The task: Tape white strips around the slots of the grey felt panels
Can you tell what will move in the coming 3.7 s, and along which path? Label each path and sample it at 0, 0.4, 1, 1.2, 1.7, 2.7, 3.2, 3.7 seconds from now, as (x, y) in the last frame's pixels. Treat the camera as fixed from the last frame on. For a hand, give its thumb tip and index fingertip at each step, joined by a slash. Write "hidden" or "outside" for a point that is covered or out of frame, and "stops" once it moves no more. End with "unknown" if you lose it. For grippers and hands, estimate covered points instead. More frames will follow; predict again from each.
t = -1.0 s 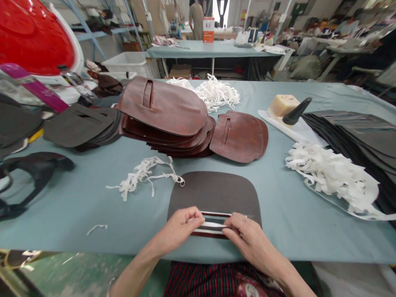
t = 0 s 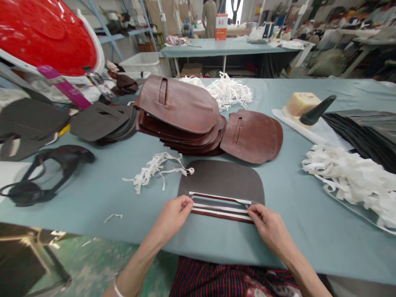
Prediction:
left hand: (192, 204)/(193, 208) (188, 201)/(188, 205) (187, 202)/(187, 206) (187, 202)/(187, 206) (190, 202)/(191, 202) (205, 219)/(219, 206) (239, 222)/(238, 205) (240, 220)/(240, 203)
right hand: (250, 212)/(249, 217) (250, 211)/(251, 217) (250, 210)/(252, 217) (250, 210)/(252, 217) (255, 212)/(253, 217) (255, 212)/(254, 214) (249, 205)/(249, 207) (251, 203)/(250, 206)

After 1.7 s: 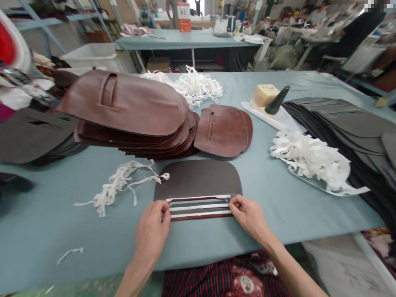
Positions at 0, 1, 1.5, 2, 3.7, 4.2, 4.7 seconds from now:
left hand: (167, 210)/(168, 210) (186, 224)/(199, 207) (220, 219)/(217, 202) (221, 216)/(219, 199) (206, 217)/(206, 201) unknown
right hand: (234, 204)/(232, 210) (234, 204)/(234, 207) (227, 199)/(228, 202) (229, 196)/(229, 200) (233, 196)/(232, 196) unknown

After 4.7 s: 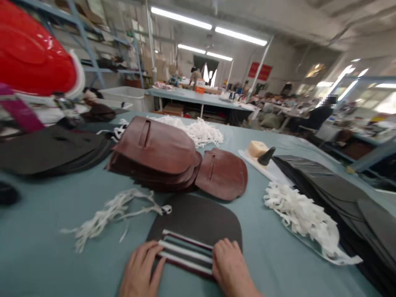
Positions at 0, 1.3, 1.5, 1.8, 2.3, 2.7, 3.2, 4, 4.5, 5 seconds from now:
grey felt panel with slot: (197, 233) (194, 243) (194, 243) (195, 244) (197, 240) (200, 240) (204, 237) (204, 248) (198, 247) (204, 251)
white tape strip: (186, 252) (196, 258) (194, 258) (194, 260) (195, 258) (187, 257) (192, 261) (186, 266) (186, 268) (187, 271)
left hand: (162, 260)/(164, 249) (157, 262)/(165, 245) (159, 261)/(166, 245) (159, 261)/(166, 245) (160, 260)/(167, 245) (163, 260)/(168, 245) (182, 266)/(187, 248) (162, 260)/(168, 253) (160, 260)/(166, 252) (165, 261)/(173, 242)
right hand: (218, 254)/(214, 258) (169, 259)/(164, 249) (178, 260)/(173, 251) (191, 263)/(183, 257) (171, 259)/(166, 250) (210, 280)/(203, 266) (226, 289)/(218, 280) (180, 259)/(172, 250) (169, 251)/(164, 241) outside

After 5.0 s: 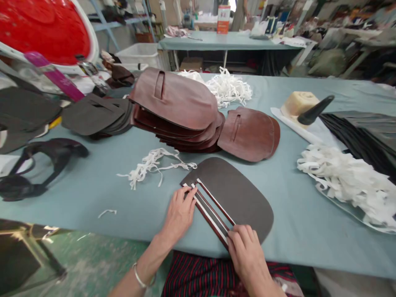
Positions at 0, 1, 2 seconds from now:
left hand: (193, 202)/(199, 190) (219, 242)/(233, 234) (223, 246)/(235, 237)
right hand: (233, 239)/(228, 236) (241, 257)/(232, 245) (244, 249)/(240, 232)

